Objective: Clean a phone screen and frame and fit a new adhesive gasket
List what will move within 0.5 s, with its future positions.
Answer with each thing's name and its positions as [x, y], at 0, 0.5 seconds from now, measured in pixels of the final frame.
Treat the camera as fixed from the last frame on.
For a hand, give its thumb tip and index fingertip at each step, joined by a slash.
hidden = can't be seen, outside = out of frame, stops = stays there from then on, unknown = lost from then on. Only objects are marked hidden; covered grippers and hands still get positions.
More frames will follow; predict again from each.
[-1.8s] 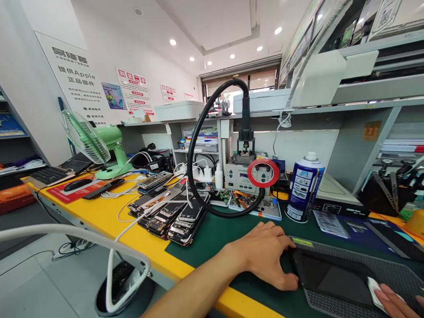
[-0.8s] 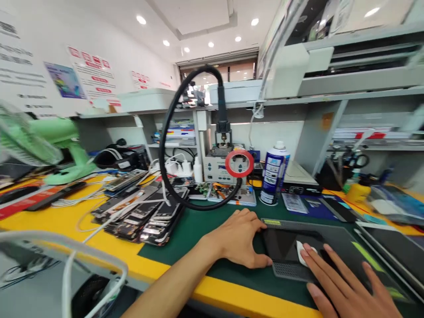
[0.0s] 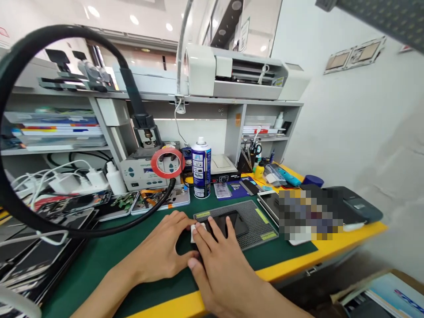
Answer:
small white cleaning wipe: [194, 233] [235, 218]
right hand: [191, 263]/[189, 229] [237, 237]/[233, 216]

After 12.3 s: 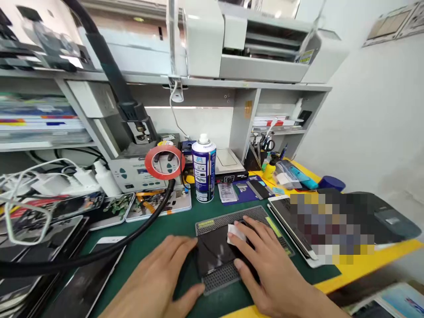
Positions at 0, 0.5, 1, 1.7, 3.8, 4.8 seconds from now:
small white cleaning wipe: [234, 233] [220, 238] [241, 238] [253, 245] [252, 236] [256, 240]
right hand: [243, 262]/[229, 239] [220, 291]/[215, 244] [245, 281]/[235, 242] [260, 286]/[249, 248] [249, 262]/[246, 235] [254, 263]/[252, 241]

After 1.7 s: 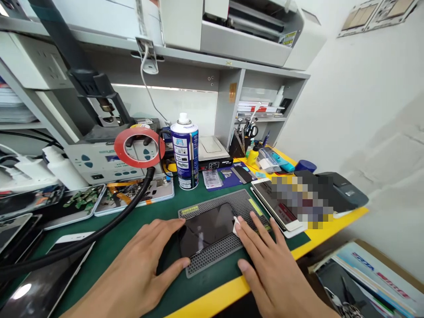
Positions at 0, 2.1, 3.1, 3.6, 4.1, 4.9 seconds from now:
small white cleaning wipe: [237, 225] [236, 217] [239, 220] [237, 214] [227, 203] [176, 223]
right hand: [243, 261]/[233, 228] [233, 242]/[230, 217] [238, 241]/[236, 222] [237, 232]/[234, 216] [227, 224]/[224, 205] [175, 262]/[172, 226]

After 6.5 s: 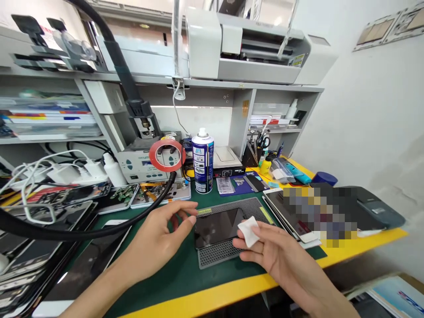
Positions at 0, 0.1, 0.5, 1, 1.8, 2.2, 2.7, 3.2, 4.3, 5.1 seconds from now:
small white cleaning wipe: [249, 231] [240, 226] [215, 197] [203, 198] [208, 198] [211, 185] [213, 185] [217, 166] [206, 132] [206, 131]
left hand: [198, 215]/[199, 208] [208, 209]/[208, 210] [215, 199]/[211, 205] [205, 198]/[201, 204] [203, 197]/[207, 208] [210, 185]/[205, 182] [218, 190]/[216, 179] [205, 177]/[207, 161] [208, 144]/[207, 130] [207, 144]/[206, 129]
right hand: [251, 225]/[244, 226] [241, 217]/[233, 221] [216, 191]/[209, 194] [206, 196]/[201, 197] [207, 197]/[207, 206] [212, 183]/[209, 189] [216, 183]/[202, 184] [218, 160]/[209, 164] [208, 131]/[202, 131] [208, 131]/[200, 132]

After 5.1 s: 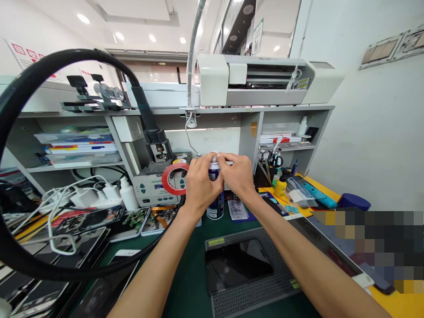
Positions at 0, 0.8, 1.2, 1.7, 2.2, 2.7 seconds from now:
small white cleaning wipe: [217, 156] [233, 169] [239, 256] [237, 260] [238, 263] [244, 248]
left hand: [218, 169]/[217, 154] [223, 172]/[214, 153] [217, 205]/[217, 189] [197, 243]/[207, 234] [196, 258]/[212, 248] [201, 265]/[214, 251]
right hand: [219, 156]/[211, 157] [234, 167]/[229, 170] [249, 259]/[236, 258] [258, 277]/[235, 257] [260, 303]/[236, 259] [260, 293]/[241, 254]

